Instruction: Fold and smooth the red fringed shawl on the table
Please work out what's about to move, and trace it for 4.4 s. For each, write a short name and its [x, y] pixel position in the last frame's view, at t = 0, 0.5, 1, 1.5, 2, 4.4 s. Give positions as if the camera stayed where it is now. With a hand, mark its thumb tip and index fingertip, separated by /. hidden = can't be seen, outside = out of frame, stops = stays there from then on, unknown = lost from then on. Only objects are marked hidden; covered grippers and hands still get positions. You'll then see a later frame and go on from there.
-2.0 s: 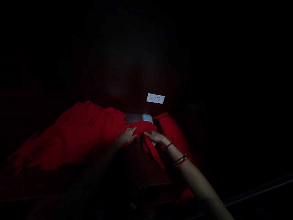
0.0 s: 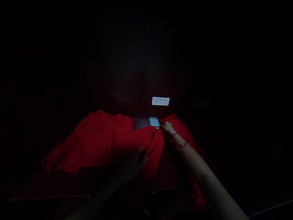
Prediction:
red fringed shawl: [135, 142] [137, 142] [138, 141] [142, 145] stops
left hand: [145, 159]/[143, 148] [130, 157]/[135, 156] [140, 155]/[141, 146] [142, 137]/[141, 135] [143, 135]/[140, 130] [151, 129]/[149, 130]
right hand: [161, 126]/[162, 126] [160, 148]/[160, 139] [161, 137]/[159, 136] [154, 143]/[159, 135] unknown

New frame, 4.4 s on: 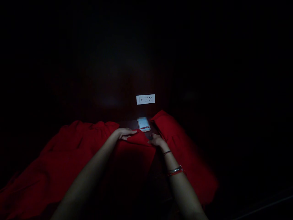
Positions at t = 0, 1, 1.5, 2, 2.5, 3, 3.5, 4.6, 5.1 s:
red fringed shawl: [133, 152] [136, 147] [136, 145] [138, 144] [131, 151] [133, 148] [127, 149] [108, 149] [103, 147]
left hand: [138, 132]/[136, 134] [134, 126]/[132, 120] [134, 119]/[130, 113] [137, 120]/[137, 117] [119, 153]/[120, 146] [114, 154]/[117, 147] unknown
right hand: [149, 143]/[149, 139] [157, 128]/[156, 125] [157, 130]/[155, 125] [155, 134]/[157, 125] [140, 150]/[139, 142] [151, 180]/[145, 163] [134, 149]/[132, 141] [110, 150]/[106, 134] [115, 126]/[115, 127]

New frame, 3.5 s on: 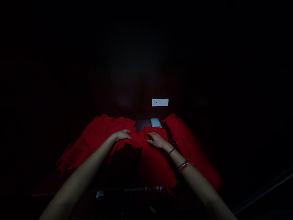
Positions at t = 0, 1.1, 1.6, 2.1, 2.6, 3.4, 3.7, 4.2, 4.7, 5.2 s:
red fringed shawl: [142, 141] [130, 136] [125, 135] [122, 126] [136, 137] [145, 136] [145, 135] [144, 135] [146, 136] [145, 131]
right hand: [148, 141]/[146, 135] [131, 138]/[128, 126] [136, 120]/[136, 121] [134, 119]/[134, 119] [151, 136]/[152, 131] [154, 142]/[159, 138] [157, 126]/[159, 126] [156, 126]/[157, 127] [154, 125]/[154, 126] [157, 124]/[156, 124]

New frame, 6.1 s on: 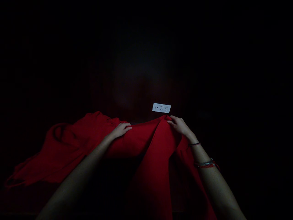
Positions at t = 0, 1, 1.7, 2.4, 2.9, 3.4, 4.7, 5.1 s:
red fringed shawl: [144, 137] [136, 145] [140, 141] [142, 141] [141, 141] [141, 146] [139, 143] [139, 142]
left hand: [133, 128]/[133, 129] [124, 154]/[124, 145] [145, 148]/[146, 142] [145, 146]/[145, 139] [144, 146]/[144, 140] [139, 150]/[140, 144] [140, 153]/[138, 145] [140, 153]/[139, 144]
right hand: [167, 121]/[167, 121] [146, 175]/[147, 160] [158, 133]/[159, 135] [162, 131]/[161, 129] [149, 155]/[150, 146] [147, 159]/[149, 148] [145, 157]/[145, 147] [144, 160]/[145, 151]

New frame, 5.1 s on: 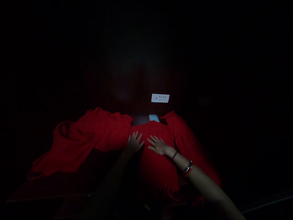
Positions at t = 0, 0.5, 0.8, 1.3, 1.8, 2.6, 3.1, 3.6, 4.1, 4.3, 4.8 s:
red fringed shawl: [142, 133] [143, 132] [142, 132] [142, 132] [142, 132] [143, 131] [144, 135] [142, 136] [144, 136] [145, 135] [150, 132]
left hand: [143, 142]/[141, 135] [144, 139]/[143, 133] [144, 137]/[142, 133] [143, 138]/[142, 134] [143, 139]/[141, 133] [146, 138]/[145, 138] [148, 144]/[147, 146] [142, 147]/[142, 147] [152, 131]/[151, 128] [153, 123]/[153, 121] [158, 120]/[159, 120]
right hand: [148, 147]/[148, 140] [156, 122]/[158, 122] [154, 121]/[155, 122] [156, 122]/[155, 121] [156, 121]/[154, 119] [155, 129]/[156, 128] [156, 145]/[156, 146] [157, 144]/[157, 145] [165, 125]/[165, 124] [166, 125]/[165, 125] [168, 126]/[167, 125]

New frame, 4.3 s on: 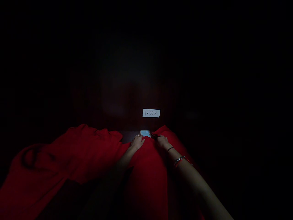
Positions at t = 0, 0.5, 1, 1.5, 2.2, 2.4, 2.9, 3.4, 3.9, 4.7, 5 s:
red fringed shawl: [135, 155] [141, 152] [141, 152] [140, 151] [136, 152] [133, 155] [132, 159] [133, 159] [130, 160] [129, 161] [128, 159]
left hand: [144, 140]/[144, 138] [149, 137]/[150, 136] [148, 133]/[149, 132] [146, 133]/[147, 131] [135, 180]/[131, 175] [137, 185]/[132, 184] [131, 172]/[128, 169] [130, 184]/[130, 171] [130, 193]/[135, 179] [130, 197]/[137, 181] [114, 167]/[118, 158]
right hand: [158, 142]/[157, 142] [160, 143]/[159, 142] [162, 142]/[160, 140] [159, 140]/[158, 138] [151, 166]/[151, 155] [148, 178]/[148, 165] [151, 168]/[150, 166] [157, 155]/[158, 153] [149, 186]/[147, 171] [147, 191]/[145, 174] [142, 174]/[140, 164]

